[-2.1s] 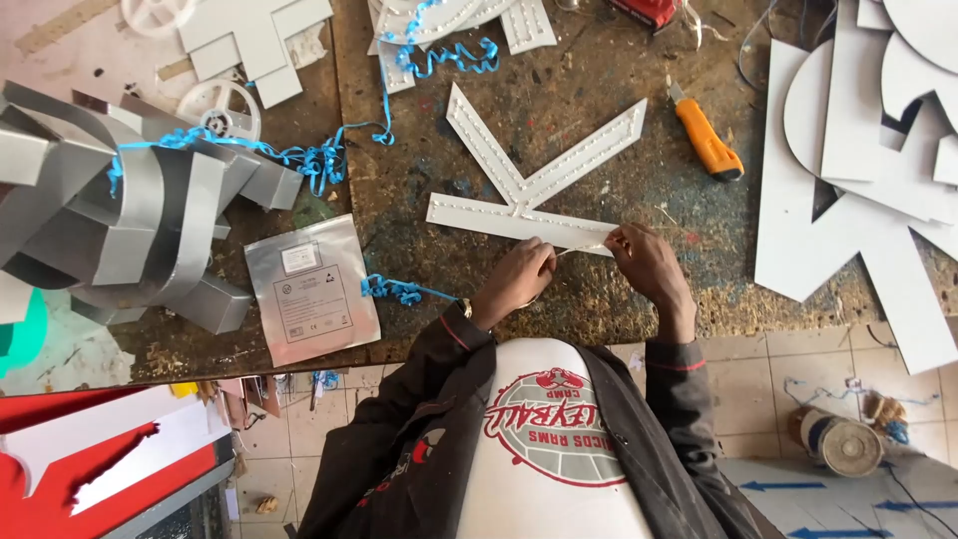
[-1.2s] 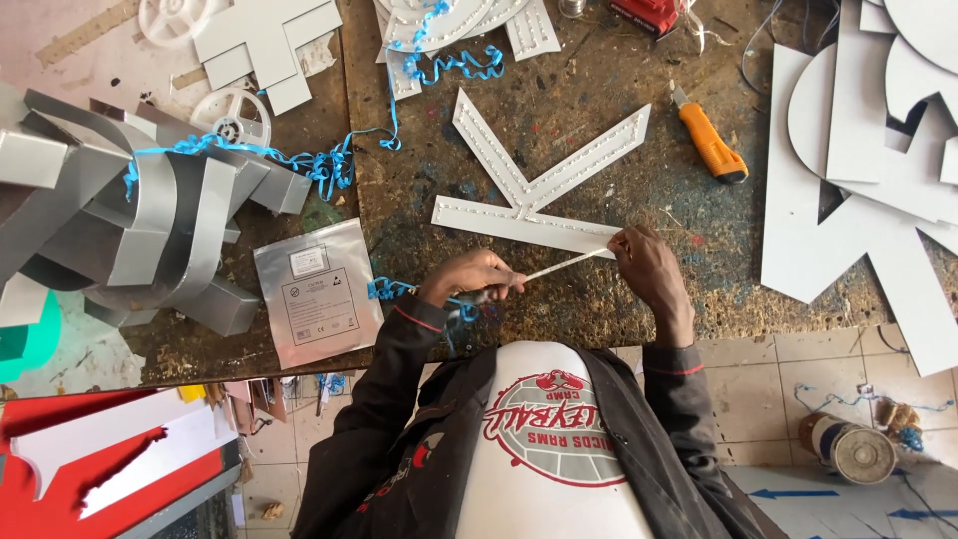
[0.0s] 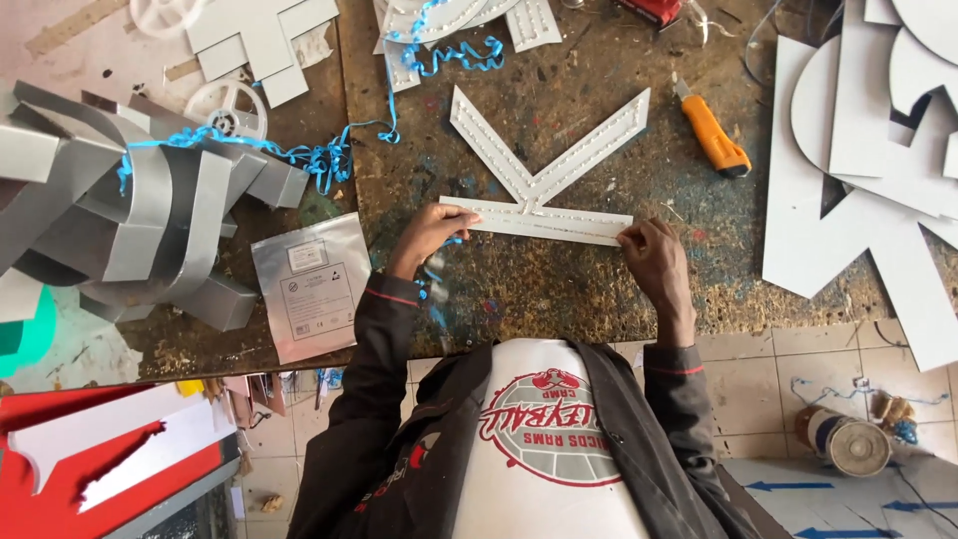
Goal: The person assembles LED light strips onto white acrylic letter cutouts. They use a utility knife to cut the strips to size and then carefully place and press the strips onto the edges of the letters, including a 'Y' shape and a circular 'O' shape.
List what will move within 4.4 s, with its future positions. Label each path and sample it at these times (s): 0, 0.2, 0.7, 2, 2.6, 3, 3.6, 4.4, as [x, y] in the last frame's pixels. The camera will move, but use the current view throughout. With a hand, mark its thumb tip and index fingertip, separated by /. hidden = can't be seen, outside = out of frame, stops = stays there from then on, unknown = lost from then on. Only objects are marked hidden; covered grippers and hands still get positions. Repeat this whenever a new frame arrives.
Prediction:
white K-shaped letter cutout: [531, 201] [532, 197] [532, 199] [532, 199] [532, 199] [532, 199] [532, 199] [556, 201]
curly blue backing tape: [430, 277] [426, 280] [413, 282] [420, 283] [419, 283] [420, 286] [419, 286] [400, 285]
left hand: [476, 217]/[477, 220] [469, 217]/[468, 214] [446, 224]/[449, 227] [435, 215]/[436, 209] [432, 219]/[436, 213] [435, 219]/[437, 211] [435, 217]/[437, 210] [467, 249]/[463, 245]
right hand: [617, 242]/[625, 240] [617, 242]/[625, 241] [621, 243]/[626, 241] [618, 245]/[620, 241] [613, 244]/[620, 242] [612, 244]/[621, 240] [618, 243]/[638, 230] [659, 215]/[662, 208]

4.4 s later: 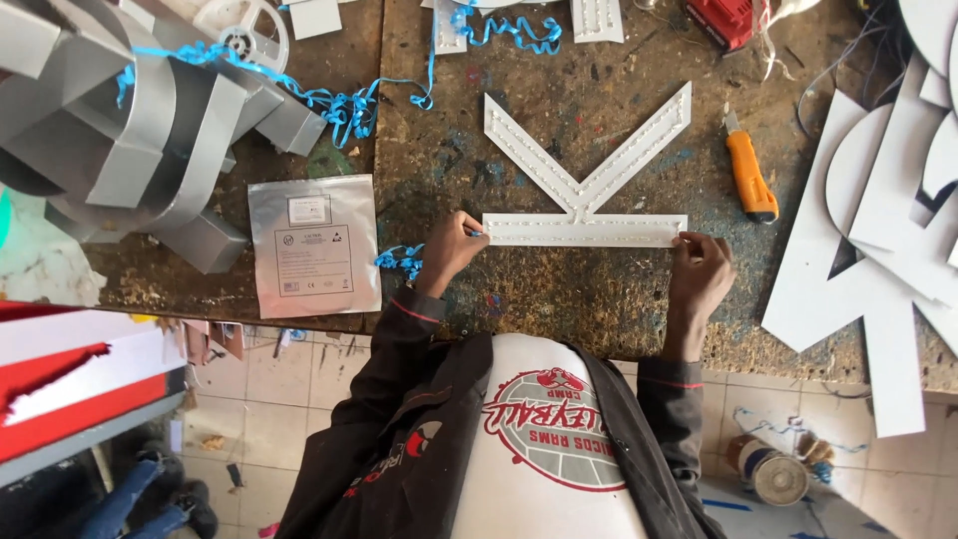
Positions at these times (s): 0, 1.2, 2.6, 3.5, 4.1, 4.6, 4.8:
left hand: [484, 239]/[479, 233] [491, 244]/[493, 233] [507, 250]/[508, 246] [501, 242]/[500, 241] [504, 245]/[504, 241] [503, 247]/[502, 242] [500, 240]/[497, 245]
right hand: [679, 244]/[684, 238] [517, 290]/[527, 241] [520, 291]/[530, 242] [520, 288]/[530, 241] [515, 286]/[531, 238] [704, 207]/[752, 177] [728, 201]/[762, 180]

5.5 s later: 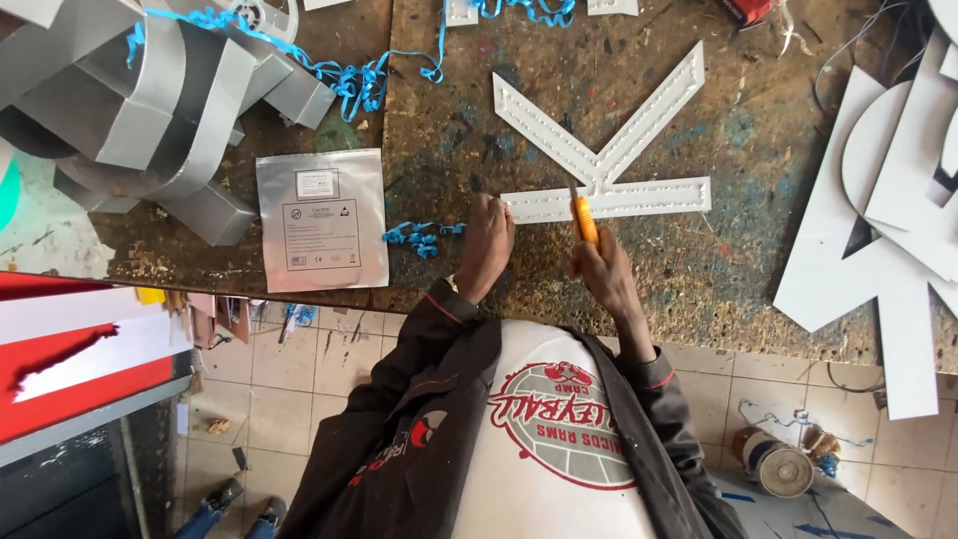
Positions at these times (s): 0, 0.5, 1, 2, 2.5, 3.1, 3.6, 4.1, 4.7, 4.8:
white K-shaped letter cutout: [597, 181] [627, 176] [627, 171] [627, 171] [626, 171] [628, 170] [628, 173] [627, 180] stops
orange utility knife: [585, 222] [569, 253] [560, 249] [560, 246] [559, 247] [560, 247] [560, 257] [561, 264] [545, 263] [546, 263]
left hand: [505, 215]/[504, 218] [541, 220]/[540, 220] [539, 218]/[535, 203] [541, 220]/[540, 218] [539, 220]/[538, 218] stops
right hand: [575, 244]/[572, 249] [566, 271]/[563, 277] [551, 269]/[559, 273] [551, 271]/[559, 277] [550, 271]/[557, 276] [553, 270]/[559, 274] [551, 276]/[558, 280] [549, 272]/[555, 275] [536, 273]/[549, 277] [539, 270]/[550, 277]

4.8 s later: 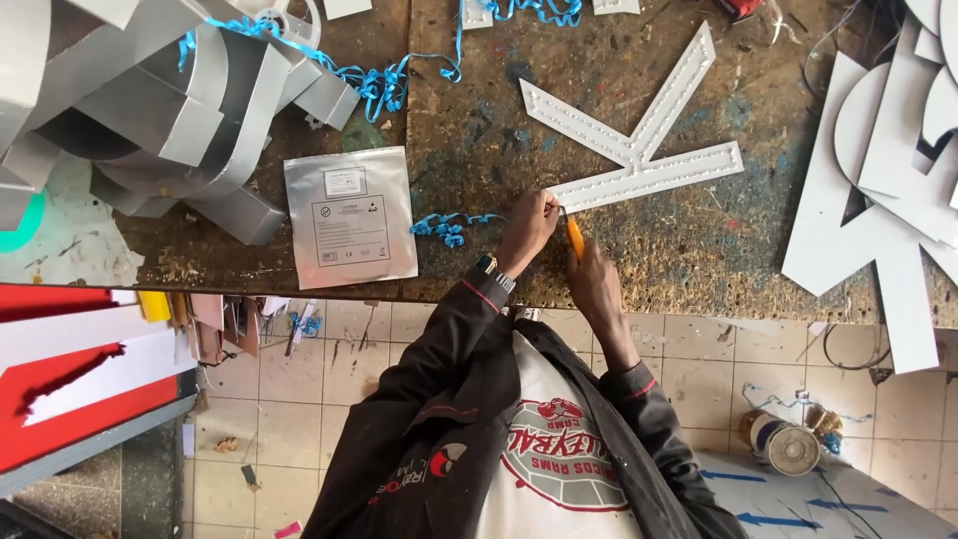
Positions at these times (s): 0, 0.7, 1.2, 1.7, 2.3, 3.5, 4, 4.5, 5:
white K-shaped letter cutout: [636, 160] [635, 161] [636, 163] [638, 161] [631, 162] [579, 131] outside stops
white LED strip: [563, 208] [563, 207] [562, 210] [560, 209] [513, 227] [491, 210] [510, 196] [579, 242] [608, 263]
orange utility knife: [575, 238] [595, 248] [579, 239] [578, 237] [721, 205] [717, 237] stops
left hand: [555, 205]/[556, 207] [552, 207]/[555, 209] [549, 218]/[555, 217] [550, 220]/[555, 216] [514, 226]/[525, 214] [500, 214]/[492, 195] [515, 217]/[503, 183] [567, 263]/[575, 208] [588, 289]/[626, 242]
right hand: [563, 250]/[573, 258] [579, 261]/[586, 265] [565, 251]/[574, 252] [564, 250]/[577, 255] [670, 219]/[707, 202] [578, 205]/[608, 185] [523, 101]/[507, 116] [586, 255]/[578, 262] [598, 276]/[597, 282]

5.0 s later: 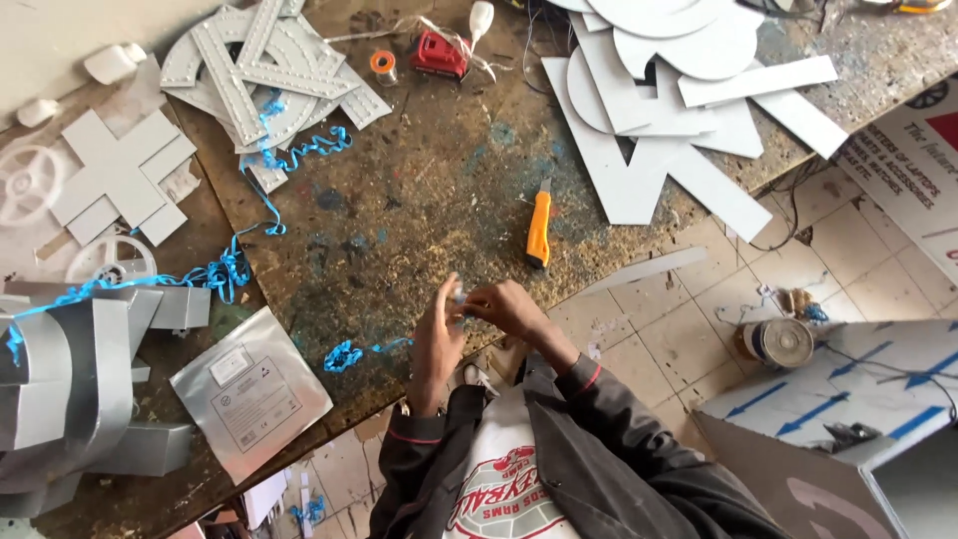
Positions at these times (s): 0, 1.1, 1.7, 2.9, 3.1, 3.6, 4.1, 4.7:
white LED strip: [457, 296] [461, 218] [364, 351] [407, 313] [400, 320] [421, 325] [451, 303] [439, 316]
white O-shaped letter cutout: [659, 4] [659, 4] [601, 55] [391, 210] stops
left hand: [452, 326]/[452, 273] [464, 205]/[431, 183] [314, 334]/[286, 341] [402, 325]/[391, 301] [397, 333]/[395, 323] [411, 327]/[411, 321] [440, 313]/[438, 303] [420, 329]/[421, 317]
right hand: [457, 310]/[466, 315] [612, 40]/[634, 14] [574, 102]/[573, 74] [444, 314]/[444, 328] [427, 346]/[445, 368] [424, 319]/[425, 319] [457, 291]/[459, 292] [462, 315]/[457, 315]

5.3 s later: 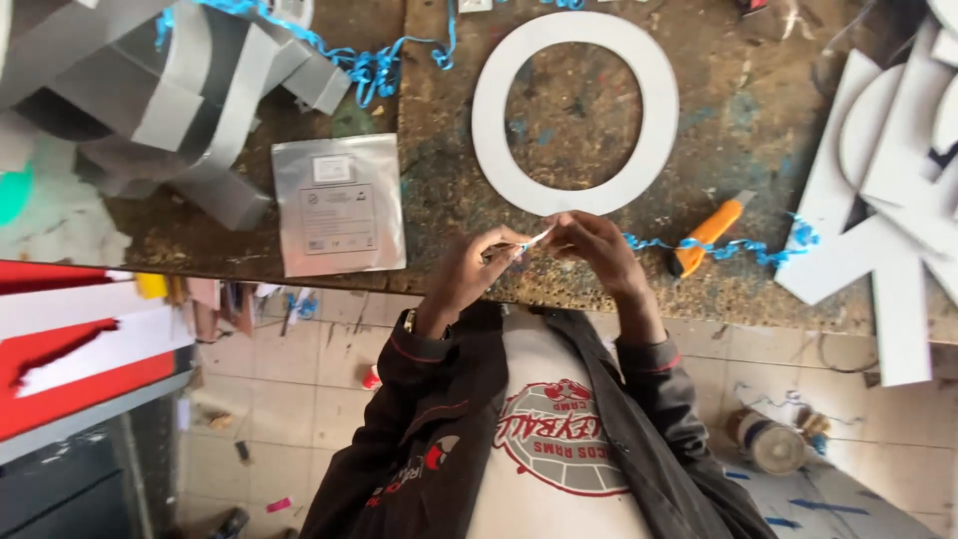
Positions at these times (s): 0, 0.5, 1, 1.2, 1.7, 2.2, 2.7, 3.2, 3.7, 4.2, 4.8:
white LED strip: [536, 240] [516, 218] [489, 170] [443, 168] [454, 169] [455, 184] [499, 164] [521, 160] [488, 152] [495, 154] [496, 156]
white O-shaped letter cutout: [575, 115] [575, 115] [575, 115] [576, 115] [574, 158] [572, 162] stops
left hand: [519, 247]/[531, 233] [495, 230]/[504, 217] [491, 181]/[493, 181] [445, 176]/[450, 166] [460, 172]/[455, 164] [454, 194]/[459, 200] [494, 163]/[499, 159] [510, 166]/[516, 169] [479, 157]/[483, 160] [484, 158]/[482, 166] [487, 162]/[483, 170]
right hand: [563, 217]/[548, 220] [540, 207]/[545, 195] [541, 162]/[549, 136] [565, 206]/[596, 165] [509, 240]/[500, 203] [548, 108]/[578, 83] [601, 198]/[621, 198] [538, 135]/[537, 135] [496, 124]/[497, 122] stops

